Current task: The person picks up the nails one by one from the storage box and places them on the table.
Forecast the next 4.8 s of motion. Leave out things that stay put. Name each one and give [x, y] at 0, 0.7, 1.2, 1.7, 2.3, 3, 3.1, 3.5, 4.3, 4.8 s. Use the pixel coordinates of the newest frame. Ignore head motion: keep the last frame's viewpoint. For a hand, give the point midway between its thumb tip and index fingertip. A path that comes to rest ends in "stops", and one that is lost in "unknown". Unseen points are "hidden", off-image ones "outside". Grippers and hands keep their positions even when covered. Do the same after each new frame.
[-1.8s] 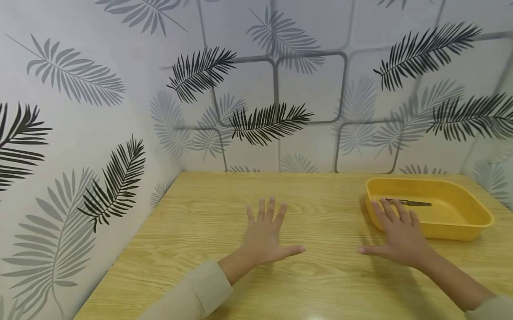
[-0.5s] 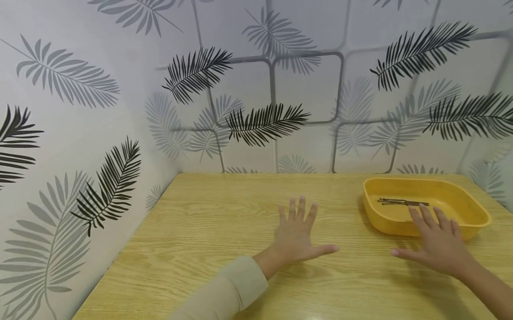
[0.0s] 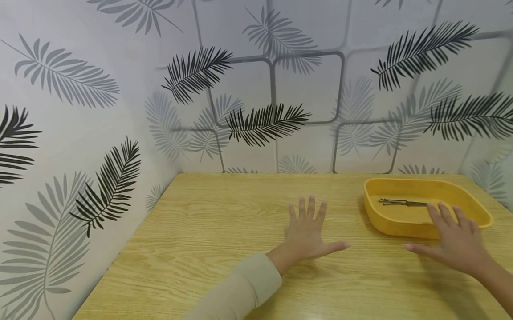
yellow plastic storage box: [426, 207] [426, 207] [426, 207] [426, 207] [426, 206] [425, 207] [426, 207] [424, 207] [418, 207] [416, 207]
right hand: [405, 217] [419, 216] [432, 217] [445, 215] [442, 216] [441, 216] [441, 215] [439, 215] [433, 217] [432, 217]

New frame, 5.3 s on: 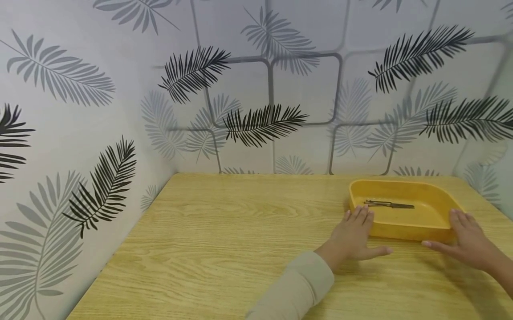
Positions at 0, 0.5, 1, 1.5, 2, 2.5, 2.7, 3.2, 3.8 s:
yellow plastic storage box: [408, 210] [404, 210] [401, 209] [398, 210] [396, 210] [395, 210] [394, 210] [393, 211] [389, 211]

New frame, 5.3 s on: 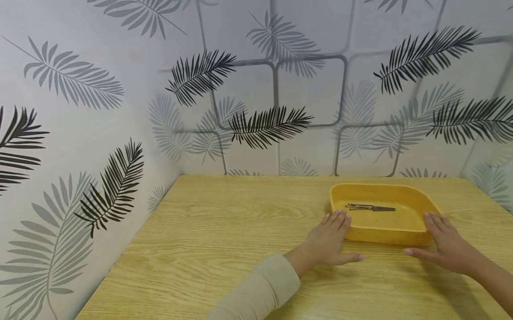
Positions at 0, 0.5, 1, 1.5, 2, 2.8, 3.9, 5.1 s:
yellow plastic storage box: [386, 213] [386, 213] [384, 214] [380, 213] [380, 213] [373, 214] [370, 214] [364, 214]

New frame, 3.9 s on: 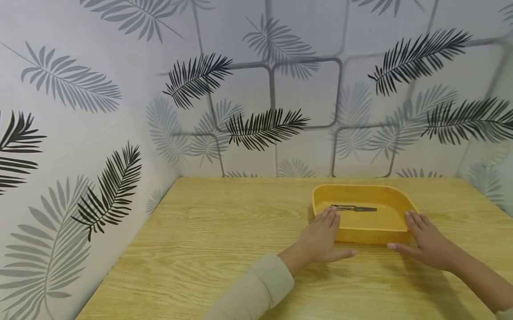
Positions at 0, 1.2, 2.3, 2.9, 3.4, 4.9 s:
yellow plastic storage box: [366, 214] [360, 214] [350, 214] [342, 214] [337, 215] [327, 217]
right hand: [388, 222] [382, 223] [371, 224] [364, 224] [359, 224] [349, 226]

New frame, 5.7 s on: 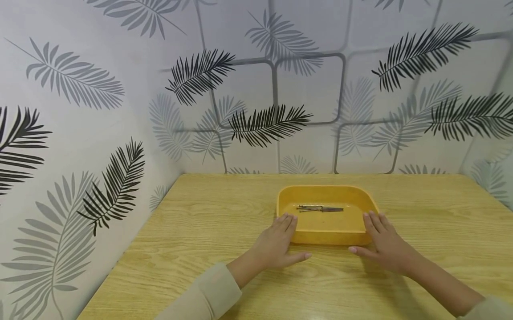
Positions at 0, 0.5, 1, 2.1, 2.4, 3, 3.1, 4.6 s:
yellow plastic storage box: [327, 215] [327, 216] [326, 217] [322, 221] [321, 221] [319, 224] hidden [311, 230]

